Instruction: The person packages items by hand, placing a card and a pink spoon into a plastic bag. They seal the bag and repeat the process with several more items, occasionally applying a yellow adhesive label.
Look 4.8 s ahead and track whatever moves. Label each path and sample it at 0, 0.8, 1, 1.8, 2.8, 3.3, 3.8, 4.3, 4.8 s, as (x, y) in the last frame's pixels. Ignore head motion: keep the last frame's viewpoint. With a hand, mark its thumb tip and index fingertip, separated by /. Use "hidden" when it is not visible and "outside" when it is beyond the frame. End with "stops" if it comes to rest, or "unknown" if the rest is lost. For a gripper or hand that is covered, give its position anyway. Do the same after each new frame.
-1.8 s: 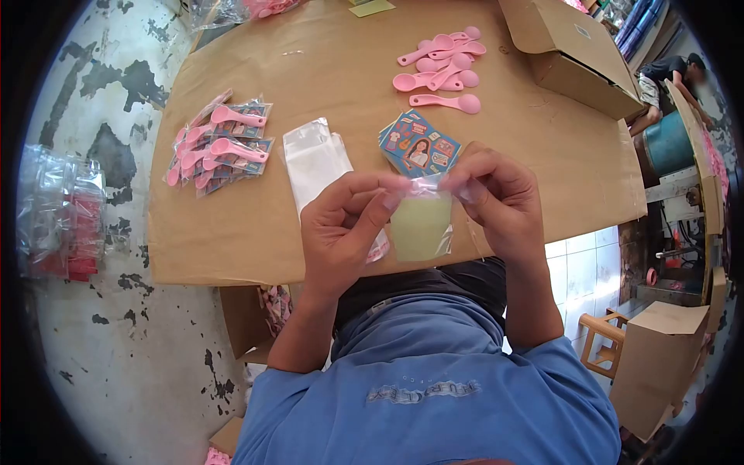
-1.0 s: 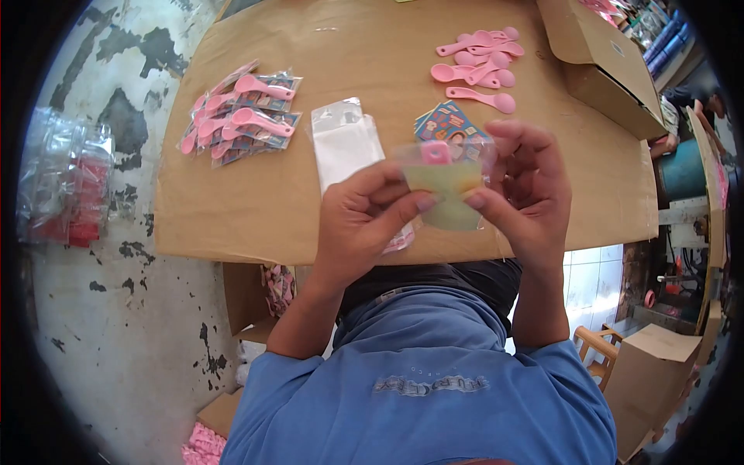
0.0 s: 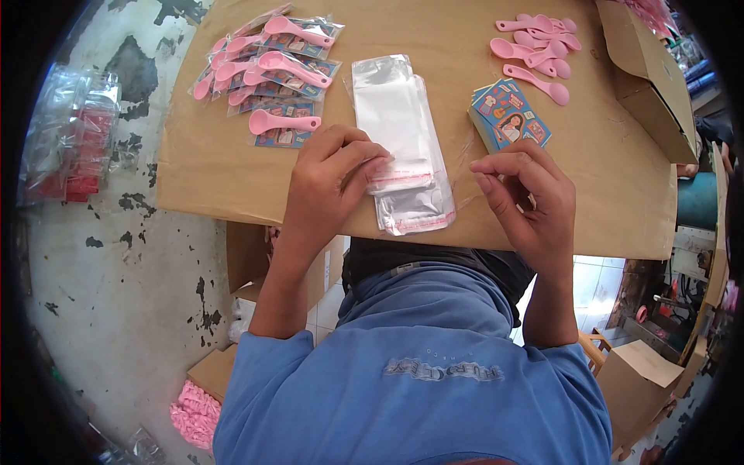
stack of clear plastic bags: (391, 122) (389, 121) (385, 121) (384, 124) (377, 116) (377, 115) (378, 111) (379, 107) (383, 105)
left hand: (371, 162)/(378, 152) (372, 157)/(365, 134) (372, 158)/(363, 132) (361, 158)/(371, 141) (365, 179)/(370, 133) (369, 153)/(362, 113) (371, 147)/(363, 108) (373, 135)/(365, 109) (374, 138)/(365, 105)
right hand: (485, 182)/(482, 168) (415, 175)/(422, 133) (411, 169)/(419, 130) (424, 167)/(424, 131) (419, 153)/(404, 119) (422, 157)/(416, 111) (423, 139)/(418, 101) (429, 136)/(427, 99) (433, 186)/(435, 178)

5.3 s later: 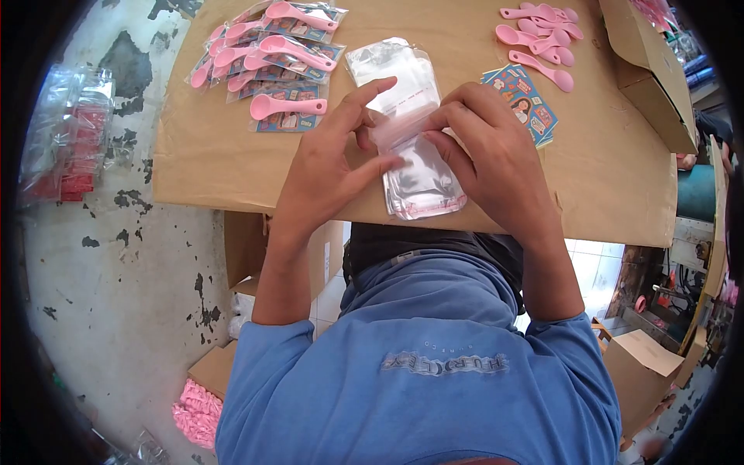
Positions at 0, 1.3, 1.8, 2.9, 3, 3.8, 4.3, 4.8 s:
stack of clear plastic bags: (392, 93) (436, 100) (389, 115) (411, 124) (403, 89) stops
clear plastic bag: hidden hidden hidden (395, 106) (362, 107) (489, 214) (439, 148) (421, 110)
blue illustrated card: (522, 106) (522, 106) (522, 106) (522, 106) (522, 106) (522, 106) (530, 110) (535, 168)
left hand: (397, 152)/(390, 81) (392, 84)/(413, 62) (389, 81)/(385, 53) (357, 71)/(357, 61) (346, 72)/(345, 60) (504, 208)/(509, 197) (435, 132)/(454, 116) (417, 100)/(429, 69)
right hand: (434, 138)/(444, 126) (486, 147)/(482, 122) (457, 222)/(454, 170) (455, 201)/(447, 169) (460, 200)/(459, 161) (572, 113)/(566, 94) (543, 109)/(552, 112) (560, 167)/(548, 156)

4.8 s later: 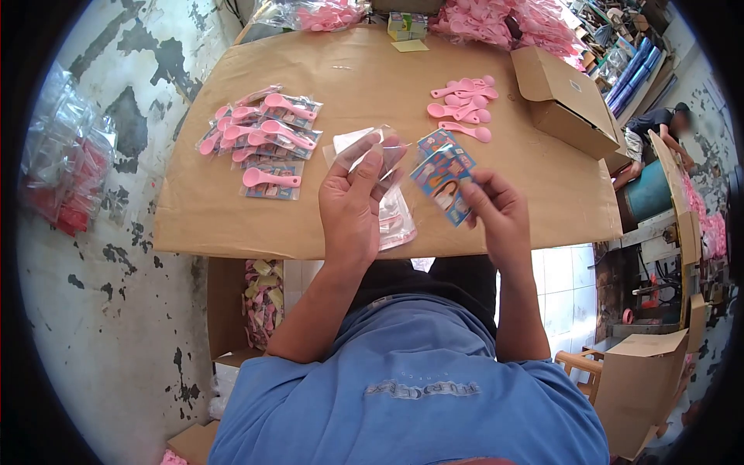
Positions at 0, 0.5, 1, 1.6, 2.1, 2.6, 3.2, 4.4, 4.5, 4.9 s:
clear plastic bag: (374, 160) (384, 158) (400, 158) (416, 156) (420, 160) (431, 161) (416, 167) (352, 179) (347, 177) (329, 164)
blue illustrated card: (450, 184) (463, 186) (434, 183) (446, 174) (452, 178) (432, 166) (411, 171) (339, 177) (334, 177) (313, 165)
pink plastic spoon: (467, 130) (467, 130) (467, 130) (467, 130) (467, 130) (467, 130) (467, 130) (454, 126) (473, 118) (471, 166)
left hand: (371, 153)/(377, 137) (380, 150)/(386, 134) (402, 151)/(405, 136) (410, 148)/(412, 132) (416, 152)/(417, 135) (423, 155)/(424, 140) (420, 154)/(405, 121) (323, 151)/(333, 137) (312, 153)/(324, 138) (287, 145)/(303, 128)
right hand: (469, 181)/(463, 179) (475, 190)/(471, 188) (457, 182)/(453, 181) (467, 176)/(462, 172) (470, 180)/(465, 178) (462, 175)/(459, 172) (450, 181)/(446, 174) (464, 129)/(452, 117) (475, 120)/(465, 105) (500, 160)/(502, 154)

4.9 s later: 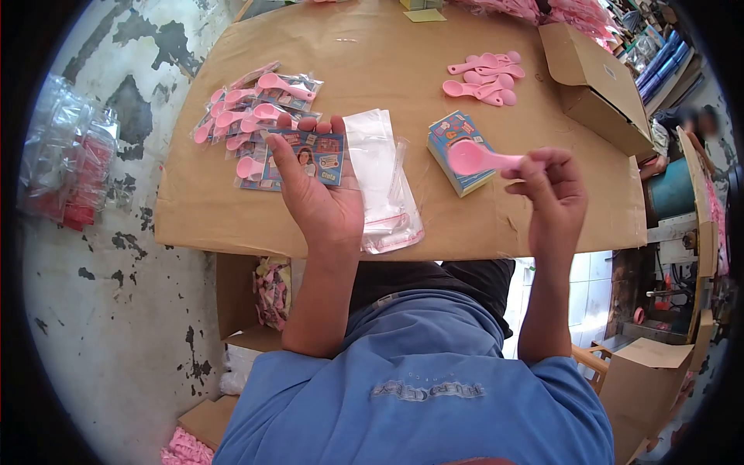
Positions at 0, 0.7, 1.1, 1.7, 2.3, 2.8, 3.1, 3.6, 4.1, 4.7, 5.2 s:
clear plastic bag: (317, 160) (400, 178) (404, 179) (486, 179) (447, 205) (461, 220) (461, 228) (439, 199) (457, 215) (455, 233) (445, 224)
blue illustrated card: (303, 159) (396, 173) (401, 178) (462, 179) (444, 222) (457, 232) (457, 237) (436, 215) (457, 218) (454, 236) (445, 227)
pink plastic spoon: (491, 160) (392, 167) (397, 170) (490, 156) (458, 187) (478, 208) (472, 212) (439, 182) (464, 186) (463, 198) (449, 197)
left hand: (266, 142)/(286, 119) (357, 142)/(393, 124) (385, 140)/(409, 129) (393, 136)/(425, 129) (459, 193)/(446, 138) (466, 218)/(465, 153) (461, 219)/(462, 172) (442, 186)/(443, 166) (445, 185)/(451, 171) (435, 200)/(432, 184) (425, 215)/(420, 147)
right hand: (526, 161)/(529, 152) (446, 204)/(454, 178) (457, 221)/(461, 188) (466, 193)/(474, 144) (493, 163)/(504, 139) (493, 158)/(499, 145) (530, 148)/(534, 137) (526, 181)/(515, 167) (501, 189)/(494, 177) (496, 210)/(491, 202) (476, 202)/(496, 163)

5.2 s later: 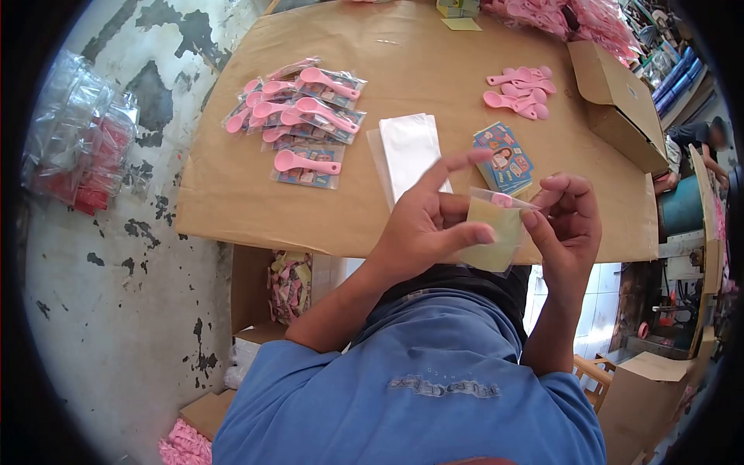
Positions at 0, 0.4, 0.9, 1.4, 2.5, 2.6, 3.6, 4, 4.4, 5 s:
clear plastic bag: (494, 229) (335, 163) (239, 157) stops
blue illustrated card: (494, 232) (333, 166) (240, 160) stops
pink plastic spoon: (501, 205) (338, 169) (236, 155) stops
blue illustrated card: (503, 156) (503, 156) (503, 156) (503, 156) (503, 156) (503, 156) (503, 156) (503, 156) (502, 158) (532, 133)
left hand: (485, 220)/(479, 156) (323, 175)/(321, 146) (286, 190)/(278, 154) (291, 193)/(288, 156) (294, 185)/(282, 156) (292, 186)/(281, 156) (406, 231)/(394, 141) (557, 341)/(570, 300) (399, 179)/(378, 187) (399, 178)/(385, 185)
right hand: (528, 211)/(547, 176) (563, 162)/(567, 148) (574, 160)/(574, 161) (574, 162)/(577, 165) (647, 215)/(635, 201) (643, 203)/(633, 191) (559, 312)/(563, 210) (619, 175)/(614, 131) (518, 156)/(531, 154) (539, 139)/(536, 147)

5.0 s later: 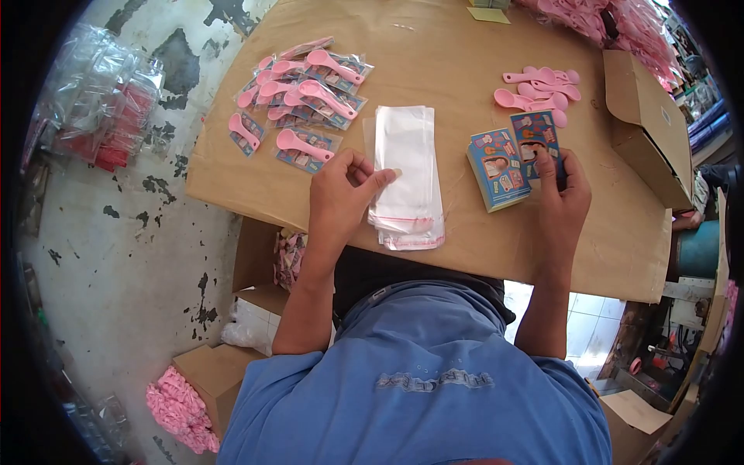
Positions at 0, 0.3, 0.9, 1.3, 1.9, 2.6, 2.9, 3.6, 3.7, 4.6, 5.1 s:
clear plastic bag: (403, 169) (385, 159) (345, 161) (319, 154) (368, 153) (387, 149) (367, 167) (375, 167) (370, 167) (314, 199) (333, 201)
blue illustrated card: (537, 142) (542, 145) (461, 161) (414, 174) (430, 171) (393, 151) (374, 166) (377, 162) (371, 162) (302, 190) (312, 190)
pile of pink plastic spoons: (539, 92) (539, 92) (539, 92) (539, 92) (539, 92) (539, 92) (539, 92) (539, 92) (539, 92) (543, 107) (577, 173)
left hand: (385, 171)/(372, 175) (361, 163)/(358, 171) (344, 157)/(348, 149) (322, 155)/(326, 148) (373, 142)/(377, 129) (406, 173)/(407, 148) (356, 157)/(351, 107) (373, 157)/(379, 105) (369, 150)/(375, 105) (274, 168)/(303, 145) (291, 165)/(321, 141)
right hand: (541, 150)/(539, 157) (549, 155)/(543, 159) (478, 171)/(464, 172) (432, 182)/(424, 191) (445, 186)/(440, 187) (428, 170)/(431, 160) (405, 182)/(402, 174) (406, 189)/(429, 176) (407, 197)/(427, 175) (531, 109)/(530, 84) (585, 171)/(584, 157)

